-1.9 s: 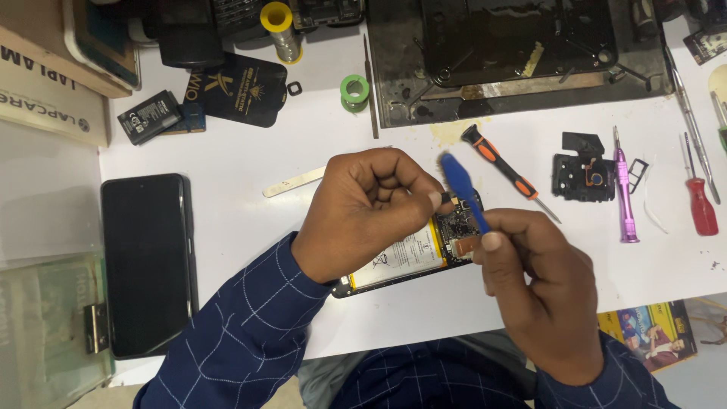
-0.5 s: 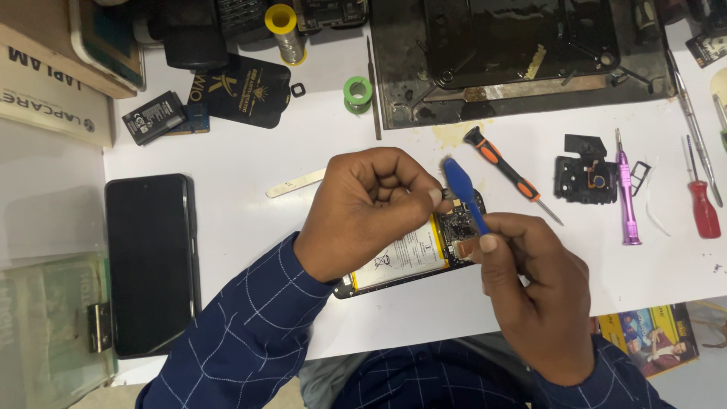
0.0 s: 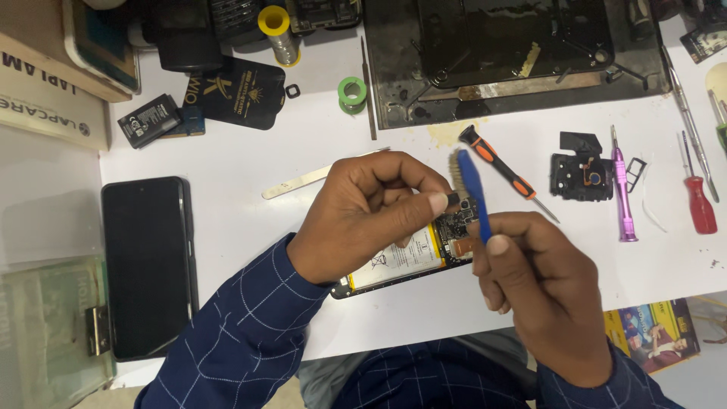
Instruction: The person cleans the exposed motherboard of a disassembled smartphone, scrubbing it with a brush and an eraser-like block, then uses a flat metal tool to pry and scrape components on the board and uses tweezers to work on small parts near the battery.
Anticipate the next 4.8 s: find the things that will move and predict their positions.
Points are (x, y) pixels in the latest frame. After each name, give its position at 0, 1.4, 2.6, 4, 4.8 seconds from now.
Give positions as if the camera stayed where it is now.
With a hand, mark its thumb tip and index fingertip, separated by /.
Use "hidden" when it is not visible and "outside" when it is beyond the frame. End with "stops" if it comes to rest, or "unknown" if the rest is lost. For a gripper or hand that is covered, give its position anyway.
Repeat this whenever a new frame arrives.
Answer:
blue toothbrush: (484, 225) (504, 150) (502, 181) (469, 182) (474, 174)
tiny black phone camera module: (452, 199) (435, 175) (440, 176) (407, 154) (408, 146)
left hand: (436, 203)/(441, 202) (421, 193)/(424, 165) (427, 187)/(435, 168) (401, 163)/(412, 142) (399, 157)/(409, 135)
right hand: (499, 242)/(476, 235) (454, 180)/(449, 170) (505, 185)/(482, 186) (455, 189)/(448, 177) (457, 180)/(458, 162)

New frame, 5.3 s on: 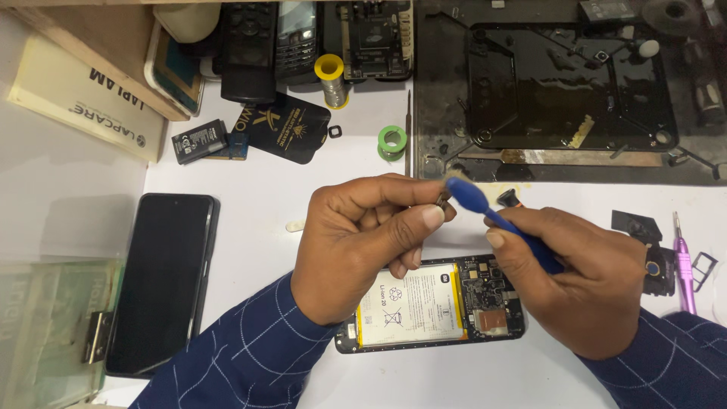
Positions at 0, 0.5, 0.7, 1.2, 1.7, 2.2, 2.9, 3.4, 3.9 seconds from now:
blue toothbrush: (515, 232) (510, 237) (514, 236) (499, 251) (513, 234) (532, 234) (568, 229) (542, 229) (550, 189)
tiny black phone camera module: (443, 201) (446, 209) (447, 207) (445, 205) (443, 202) (450, 215) (469, 236) (475, 254) (487, 232)
left hand: (429, 213)/(443, 191) (434, 219)/(447, 202) (433, 218)/(446, 202) (429, 214)/(444, 197) (426, 213)/(441, 199) (435, 224)/(447, 205) (460, 251)/(455, 234) (469, 270)/(462, 250) (450, 259)/(446, 226)
right hand: (496, 235)/(502, 215) (490, 240)/(494, 220) (491, 234)/(495, 217) (482, 259)/(472, 246) (491, 234)/(495, 217) (508, 234)/(508, 219) (506, 248)/(496, 228) (492, 257)/(485, 249) (500, 229)/(493, 226)

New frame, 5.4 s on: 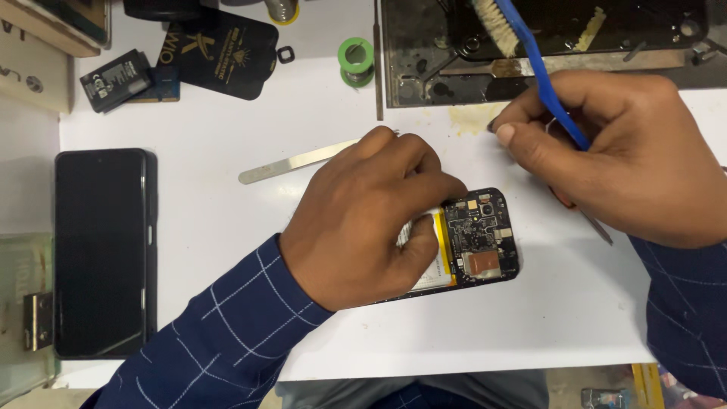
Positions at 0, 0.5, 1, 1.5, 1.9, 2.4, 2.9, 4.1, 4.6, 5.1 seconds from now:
blue toothbrush: (548, 93) (549, 93) (547, 93) (536, 98) (555, 92) (515, 112) (469, 160) (484, 119) stops
silver metal tweezers: (318, 155) (318, 155) (318, 155) (318, 155) (318, 155) (318, 155) (328, 154) (407, 134) (566, 54) (572, 86)
opened smartphone with exposed battery and motherboard: (418, 248) (418, 248) (418, 248) (418, 248) (418, 248) (418, 248) (418, 248) (418, 248) (416, 245) (379, 224)
left hand: (420, 227)/(454, 203) (423, 222)/(467, 201) (421, 223)/(464, 203) (423, 227)/(453, 211) (439, 214)/(476, 188) (430, 166)/(410, 173) (350, 135)/(337, 116) (376, 138)/(384, 124) (475, 274)/(440, 167) (406, 266)/(394, 176)
right hand: (507, 137)/(510, 138) (507, 135)/(514, 133) (507, 136)/(514, 134) (496, 142)/(504, 138) (508, 124)/(516, 121) (510, 130)/(514, 109) (465, 171)/(454, 151) (466, 207)/(475, 105) (590, 80)/(576, 50) (623, 52)/(596, 92)

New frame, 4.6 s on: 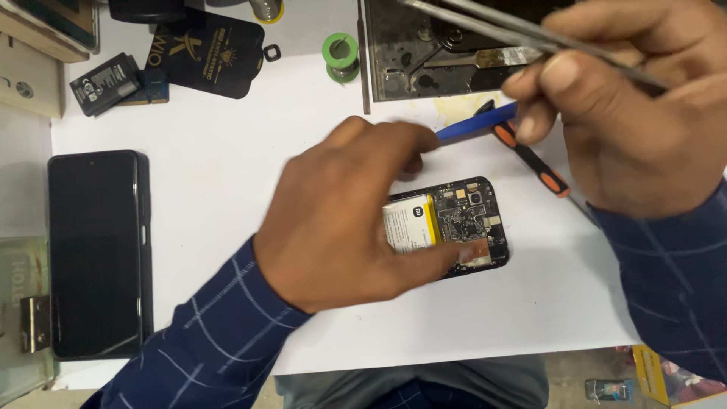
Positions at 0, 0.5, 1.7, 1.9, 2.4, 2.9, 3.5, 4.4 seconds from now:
silver metal tweezers: (540, 38) (548, 70) (537, 114) (533, 108) (534, 109) (534, 108) (532, 110) (527, 109)
opened smartphone with exposed battery and motherboard: (406, 235) (370, 218) (341, 218) stops
left hand: (458, 256)/(420, 152) (395, 254)/(379, 165) (378, 251)/(358, 169) (379, 251)/(357, 167) stops
right hand: (561, 61)/(546, 32) (593, 32)/(570, 74) (469, 152)/(462, 156) (478, 134)/(471, 143) (482, 141)/(476, 149) (475, 143)/(472, 150) (472, 145)/(470, 151) (471, 129)/(465, 140)

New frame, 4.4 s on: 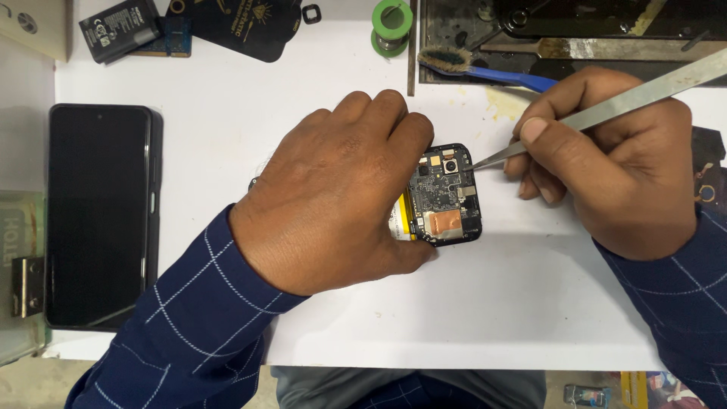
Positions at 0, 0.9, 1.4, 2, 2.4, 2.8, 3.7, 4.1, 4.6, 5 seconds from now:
silver metal tweezers: (608, 110) (607, 108) (607, 104) (609, 103) (600, 117) (588, 170) (590, 162) (589, 162) (584, 163) (581, 166)
left hand: (418, 256)/(412, 152) (416, 253)/(411, 151) (416, 253)/(411, 151) (417, 254)/(412, 150) (417, 250)/(410, 151) (416, 247)/(407, 150) (403, 253)/(403, 145) stops
right hand: (542, 125)/(531, 137) (544, 121)/(530, 122) (545, 121)/(530, 125) (540, 120)/(527, 127) (545, 123)/(529, 131) (500, 205)/(511, 194) (510, 206)/(505, 200) (510, 201)/(504, 197) (505, 198)/(502, 193) (496, 202)/(496, 196)

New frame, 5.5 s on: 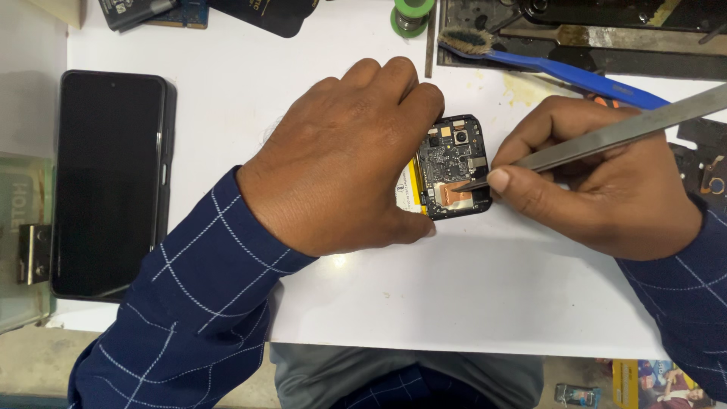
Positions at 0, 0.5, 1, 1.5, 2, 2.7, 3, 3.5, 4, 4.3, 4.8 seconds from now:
right hand: (500, 186)/(510, 179) (499, 189)/(506, 182) (493, 199)/(499, 189) (490, 196)/(496, 186) (495, 193)/(501, 183) (500, 193)/(506, 190) (504, 188)/(514, 183) (521, 182)/(522, 180) (522, 176)/(524, 178) (516, 165)/(518, 166) (509, 174)/(514, 171)

